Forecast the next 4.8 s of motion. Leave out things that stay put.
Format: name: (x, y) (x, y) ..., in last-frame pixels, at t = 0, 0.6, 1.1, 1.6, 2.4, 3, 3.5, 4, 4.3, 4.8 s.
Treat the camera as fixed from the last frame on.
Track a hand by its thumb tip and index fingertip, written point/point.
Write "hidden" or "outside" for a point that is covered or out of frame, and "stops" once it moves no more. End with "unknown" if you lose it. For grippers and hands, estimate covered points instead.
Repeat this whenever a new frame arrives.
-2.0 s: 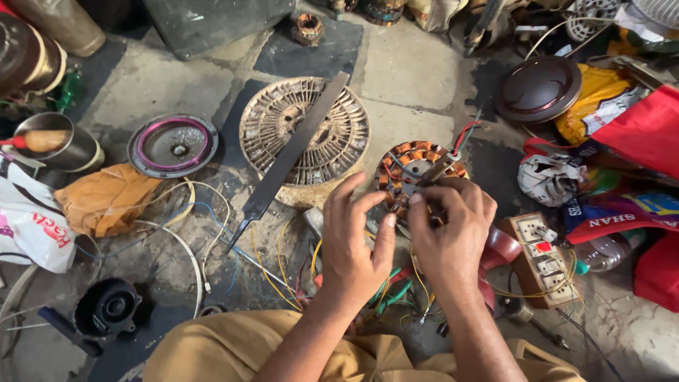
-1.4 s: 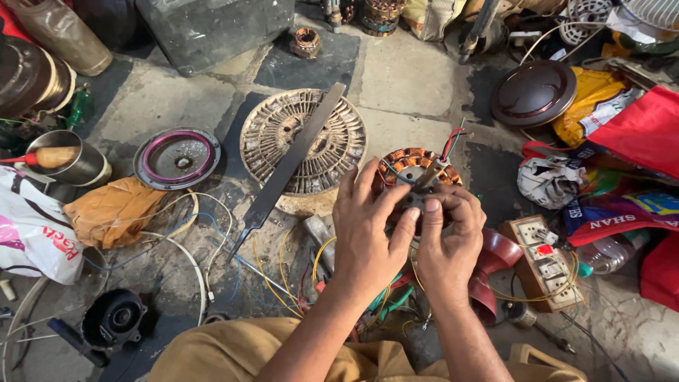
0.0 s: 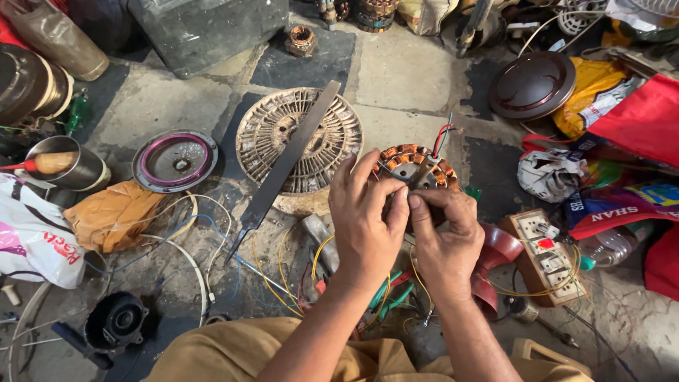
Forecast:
left hand: (407, 192)/(397, 185) (397, 230)/(362, 182) (405, 231)/(368, 181) (407, 229)/(370, 181) (405, 231)/(369, 182) (405, 232)/(368, 182) (404, 232)/(368, 183) (405, 231)/(369, 183) (402, 233)/(367, 183) (386, 235)/(357, 184)
right hand: (412, 200)/(420, 196) (425, 205)/(427, 199) (428, 206)/(431, 197) (428, 206)/(428, 197) (425, 206)/(426, 193) (424, 205)/(426, 195) (426, 204)/(429, 197) (424, 206)/(424, 195) (432, 205)/(419, 186) (437, 231)/(410, 201)

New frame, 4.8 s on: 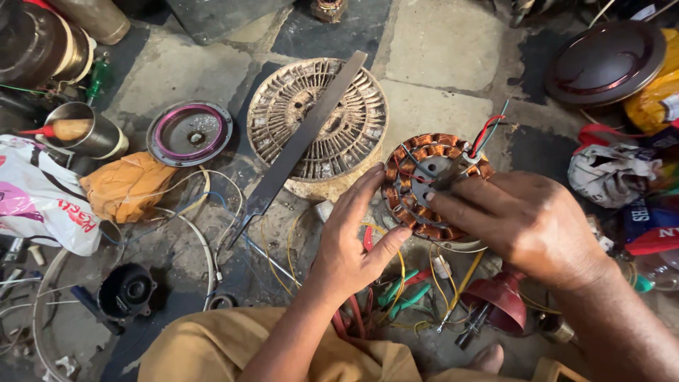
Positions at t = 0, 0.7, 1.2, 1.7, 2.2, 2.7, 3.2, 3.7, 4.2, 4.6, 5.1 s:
left hand: (405, 230)/(377, 171) (407, 233)/(378, 173) (408, 232)/(379, 172) (409, 231)/(382, 171) (408, 232)/(382, 171) (408, 232)/(382, 172) (432, 208)/(424, 185) (420, 191)/(413, 183) (414, 195)/(416, 171) (425, 202)/(419, 191) (420, 192)/(410, 181)
right hand: (465, 231)/(436, 194) (440, 211)/(438, 193) (439, 208)/(441, 193) (436, 204)/(448, 195) (440, 202)/(442, 190) (443, 210)/(439, 192) (444, 211)/(466, 195) (437, 208)/(461, 192) (438, 207)/(461, 195) (436, 206)/(457, 196) (427, 200)/(437, 194)

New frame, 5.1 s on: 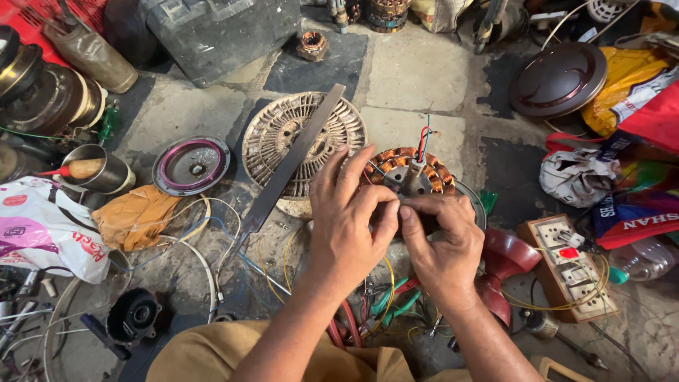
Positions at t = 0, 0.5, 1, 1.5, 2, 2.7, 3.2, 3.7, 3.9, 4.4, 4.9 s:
left hand: (394, 202)/(384, 193) (399, 203)/(392, 194) (391, 235)/(349, 184) (399, 238)/(357, 187) stops
right hand: (403, 210)/(410, 203) (407, 208)/(413, 204) (417, 209)/(421, 206) (421, 210)/(426, 208) (418, 208)/(426, 203) (418, 209)/(417, 200) (418, 213)/(414, 202) (413, 209)/(410, 198) (411, 208)/(408, 199) (409, 207)/(408, 198) (417, 209)/(415, 201)

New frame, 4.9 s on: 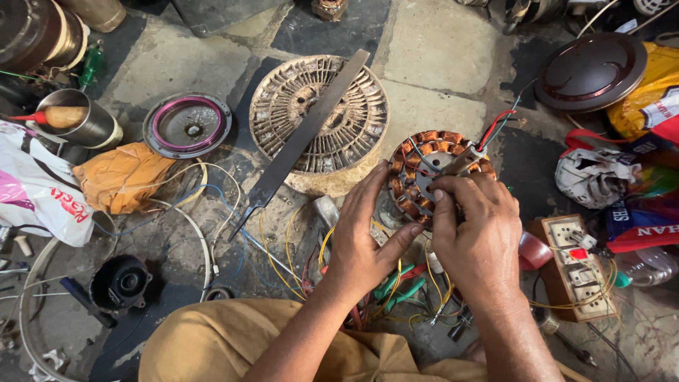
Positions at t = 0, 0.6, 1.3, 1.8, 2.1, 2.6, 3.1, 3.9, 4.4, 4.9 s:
left hand: (419, 228)/(381, 166) (416, 228)/(380, 165) (418, 229)/(382, 168) (415, 227)/(381, 169) (413, 219)/(372, 167) (430, 192)/(422, 182) (412, 194)/(399, 168) (416, 218)/(384, 165) (420, 215)/(390, 165) (423, 216)/(394, 165)
right hand: (440, 196)/(439, 187) (435, 195)/(434, 187) (427, 192)/(429, 181) (430, 191)/(431, 181) (459, 190)/(462, 188) (435, 197)/(441, 191) (430, 195)/(440, 194) (449, 201)/(453, 195) (454, 202)/(460, 201) (457, 207)/(463, 206)

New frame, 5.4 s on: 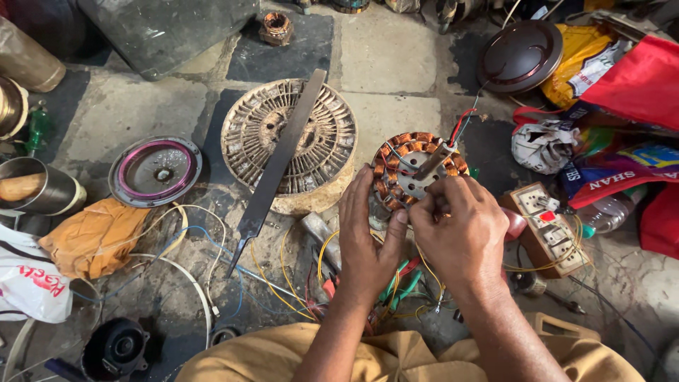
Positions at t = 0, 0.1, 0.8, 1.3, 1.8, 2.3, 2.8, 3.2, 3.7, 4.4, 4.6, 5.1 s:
left hand: (404, 212)/(367, 172) (404, 212)/(367, 171) (405, 211)/(368, 171) (406, 211)/(369, 171) (406, 211)/(368, 170) (405, 213)/(367, 170) (405, 213)/(369, 170) (405, 214)/(369, 171) (405, 213)/(370, 170) (405, 213)/(368, 170) (404, 214)/(367, 171) (380, 212)/(380, 191)
right hand: (428, 199)/(436, 197) (427, 195)/(433, 193) (429, 191)/(436, 179) (428, 198)/(438, 189) (429, 192)/(437, 181) (422, 192)/(428, 183) (425, 195)/(424, 186) (421, 194)/(421, 187) (430, 192)/(432, 190) (415, 188)/(416, 179) stops

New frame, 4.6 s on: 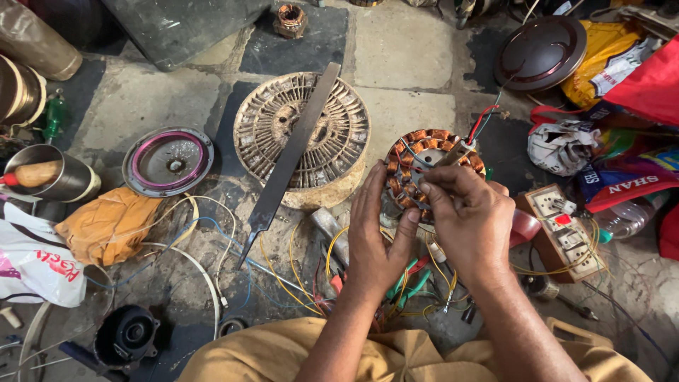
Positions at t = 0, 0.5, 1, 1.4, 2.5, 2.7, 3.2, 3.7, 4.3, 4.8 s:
left hand: (415, 211)/(379, 166) (390, 209)/(391, 187) (388, 199)/(385, 193) (411, 215)/(408, 206) (393, 212)/(385, 172) (330, 182)/(315, 153) (306, 221)/(293, 207) (446, 199)/(433, 177) (451, 204)/(449, 194) (455, 207)/(452, 195)
right hand: (426, 185)/(431, 178) (426, 185)/(429, 177) (441, 180)/(441, 165) (414, 218)/(415, 199) (559, 195)/(562, 195) (546, 249)/(547, 244) (419, 292)/(420, 284) (424, 287)/(424, 285) (481, 201)/(475, 195) (467, 205)/(465, 197)

